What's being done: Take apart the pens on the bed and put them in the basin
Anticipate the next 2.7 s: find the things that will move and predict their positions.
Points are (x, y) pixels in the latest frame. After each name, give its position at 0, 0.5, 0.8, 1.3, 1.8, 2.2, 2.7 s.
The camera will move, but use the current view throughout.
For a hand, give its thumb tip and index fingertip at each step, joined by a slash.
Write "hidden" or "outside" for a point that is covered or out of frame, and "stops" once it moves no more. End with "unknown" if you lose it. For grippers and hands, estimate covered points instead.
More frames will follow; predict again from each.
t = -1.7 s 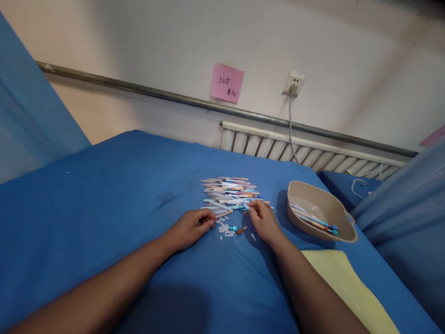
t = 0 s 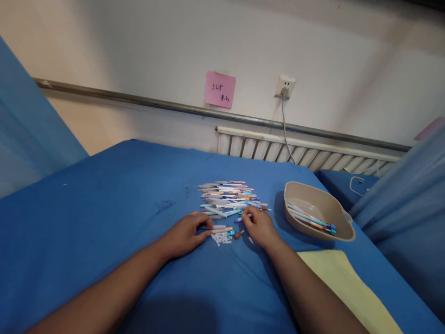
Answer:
left hand: (210, 232)/(213, 229) (212, 220)/(216, 221) (211, 225)/(214, 225) (220, 216)/(224, 214) (227, 212)/(226, 214) (232, 213)/(232, 218) (224, 209)/(227, 210)

